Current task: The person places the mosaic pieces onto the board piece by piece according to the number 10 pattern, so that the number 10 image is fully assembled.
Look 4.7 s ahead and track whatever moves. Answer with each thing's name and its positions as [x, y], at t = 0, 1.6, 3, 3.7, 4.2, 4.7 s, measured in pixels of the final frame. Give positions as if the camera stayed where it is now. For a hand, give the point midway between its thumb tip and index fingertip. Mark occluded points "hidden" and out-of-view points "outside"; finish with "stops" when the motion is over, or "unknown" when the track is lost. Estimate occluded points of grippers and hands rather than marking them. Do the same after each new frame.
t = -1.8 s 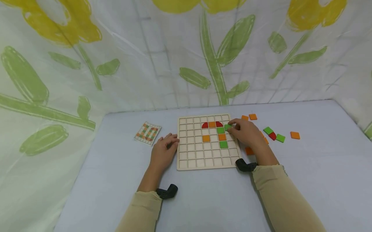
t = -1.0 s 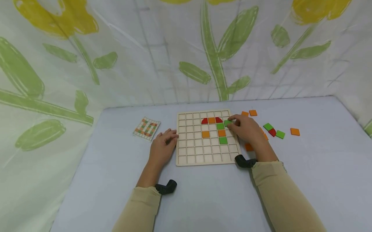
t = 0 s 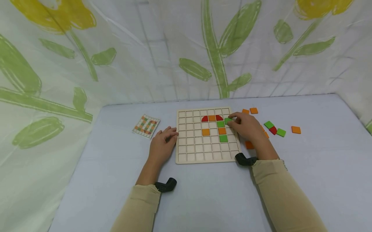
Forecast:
green square tile: [228, 121] [228, 123] [210, 137] [207, 141] stops
right hand: [226, 120] [225, 123] [207, 138] [203, 142] [210, 133] [243, 116]

